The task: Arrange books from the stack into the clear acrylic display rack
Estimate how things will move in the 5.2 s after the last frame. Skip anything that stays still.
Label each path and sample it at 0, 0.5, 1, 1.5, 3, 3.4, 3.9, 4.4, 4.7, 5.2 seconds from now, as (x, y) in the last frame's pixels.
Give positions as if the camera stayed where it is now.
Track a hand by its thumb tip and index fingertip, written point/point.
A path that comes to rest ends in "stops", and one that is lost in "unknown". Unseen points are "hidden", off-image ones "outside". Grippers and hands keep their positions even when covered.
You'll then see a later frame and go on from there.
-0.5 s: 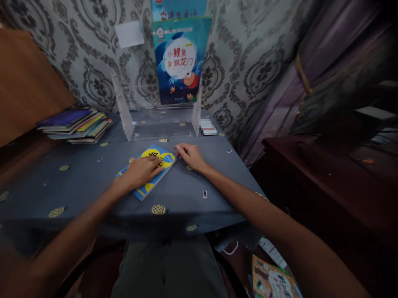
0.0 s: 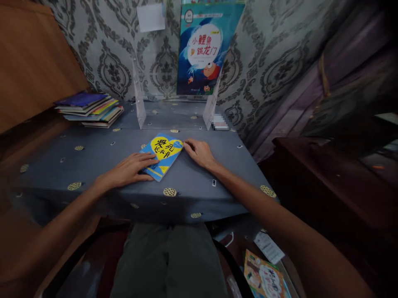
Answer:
blue book with yellow heart: (161, 156) (158, 157) (159, 157) (161, 159) (183, 142) (184, 142) (186, 133) (190, 114) (192, 104) (190, 115)
left hand: (152, 178)/(159, 162) (153, 174)/(158, 163) (158, 167)/(160, 162) (156, 148)/(157, 141) (175, 137)/(176, 124) (177, 137)/(177, 123) (181, 129)/(179, 117) (182, 110)/(181, 107) (182, 97)/(181, 100) (178, 112)/(180, 116)
right hand: (183, 144)/(181, 145) (175, 152)/(175, 146) (163, 156)/(169, 146) (160, 175)/(165, 158) (189, 135)/(187, 135) (189, 135)/(188, 136) (196, 130)/(191, 131) (197, 116)/(194, 114) (201, 105)/(196, 105) (202, 115)/(197, 115)

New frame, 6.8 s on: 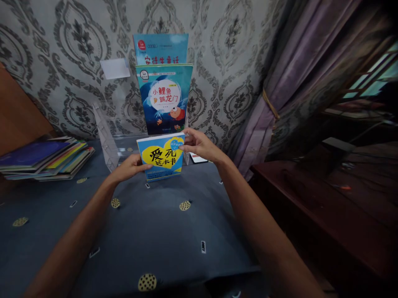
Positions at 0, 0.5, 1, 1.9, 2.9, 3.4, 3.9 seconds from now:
blue book with yellow heart: (162, 156) (163, 147) (170, 125) (166, 117) (174, 127) (172, 128) (170, 128)
left hand: (153, 167)/(158, 163) (155, 160)/(157, 155) (160, 138)/(161, 130) (152, 128)/(153, 122) (163, 135)/(165, 130) (158, 138)/(159, 131) (105, 146)/(110, 141)
right hand: (178, 149)/(180, 139) (181, 141)/(182, 132) (189, 119)/(189, 104) (184, 113)/(186, 102) (189, 121)/(188, 113) (190, 121)/(189, 111) (193, 117)/(192, 106)

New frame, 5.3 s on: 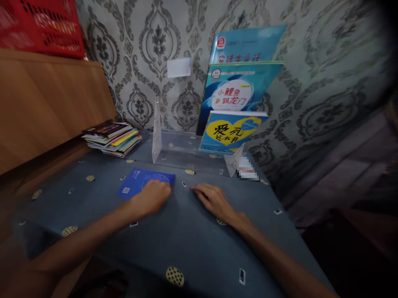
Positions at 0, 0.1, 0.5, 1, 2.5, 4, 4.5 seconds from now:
thin dark blue booklet: (147, 184) (160, 188) (165, 191) (168, 193) (167, 192) (168, 197) (168, 198)
left hand: (168, 195)/(176, 194) (174, 201)/(183, 194) (189, 203)/(191, 201) (157, 179)/(159, 177) (151, 180)/(157, 175) (160, 184)/(152, 189) (158, 179)/(157, 181)
right hand: (196, 189)/(187, 189) (198, 189)/(190, 186) (199, 192)/(191, 187) (184, 200)/(181, 183) (176, 214)/(171, 208) (193, 195)/(191, 196) (192, 197)/(192, 198)

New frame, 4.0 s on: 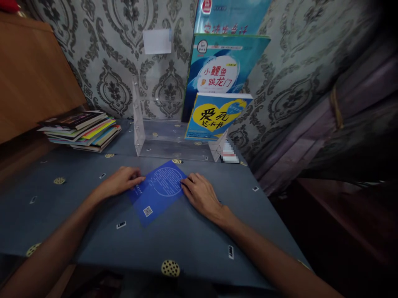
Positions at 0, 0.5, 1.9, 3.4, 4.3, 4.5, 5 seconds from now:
thin dark blue booklet: (157, 190) (158, 191) (162, 189) (163, 189) (160, 128) (151, 71) (189, 83)
left hand: (147, 178)/(139, 185) (145, 173)/(143, 176) (154, 171)/(160, 164) unknown
right hand: (182, 185)/(181, 185) (181, 187)/(182, 188) (178, 186)/(173, 179) (173, 239)/(168, 208) (238, 95)/(229, 89) (222, 99)/(223, 89) (225, 107)/(221, 100)

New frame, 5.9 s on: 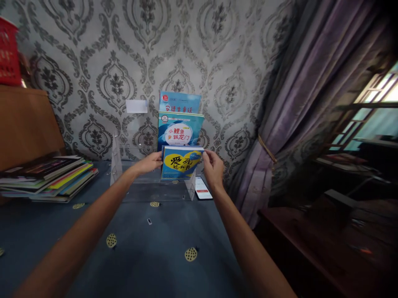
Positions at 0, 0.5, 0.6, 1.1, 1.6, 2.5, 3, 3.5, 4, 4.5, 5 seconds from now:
black book with colorful pictures: (41, 168) (41, 168) (41, 168) (41, 168) (41, 168) (41, 168) (41, 168) (44, 166) (40, 172) (37, 181) (48, 191)
left hand: (164, 164)/(175, 156) (167, 171)/(171, 158) (166, 172)/(171, 160) (168, 163)/(163, 144) (168, 157)/(172, 146) (170, 169)/(169, 169) (111, 177)/(116, 171) (62, 178)/(50, 163) (52, 179)/(48, 171) (59, 191)/(55, 184) (37, 213)/(56, 189)
right hand: (204, 152)/(200, 151) (198, 157)/(193, 158) (198, 157)/(192, 159) (200, 155)/(194, 154) (199, 153)/(200, 144) (192, 160)/(191, 160) (195, 155)/(195, 155) (194, 171)/(198, 162) (160, 231)/(151, 223) (159, 232)/(151, 229) (158, 232)/(152, 230)

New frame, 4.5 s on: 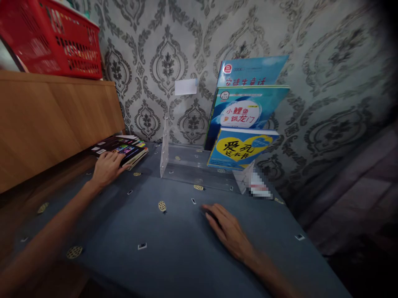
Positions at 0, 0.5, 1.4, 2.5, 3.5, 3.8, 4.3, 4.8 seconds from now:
black book with colorful pictures: (116, 151) (121, 160) (146, 203) (187, 218) (183, 216) stops
left hand: (128, 161)/(125, 156) (116, 174)/(125, 160) (145, 218)/(155, 204) (180, 213)/(182, 207) (163, 196)/(173, 191) (164, 196)/(172, 191) (167, 188)/(170, 181) (166, 184)/(169, 181)
right hand: (208, 214)/(199, 209) (206, 215)/(199, 211) (205, 216)/(198, 216) (204, 219)/(198, 213) (178, 217)/(178, 200) (195, 218)/(194, 202) (157, 253)/(147, 237) (165, 212)/(161, 200)

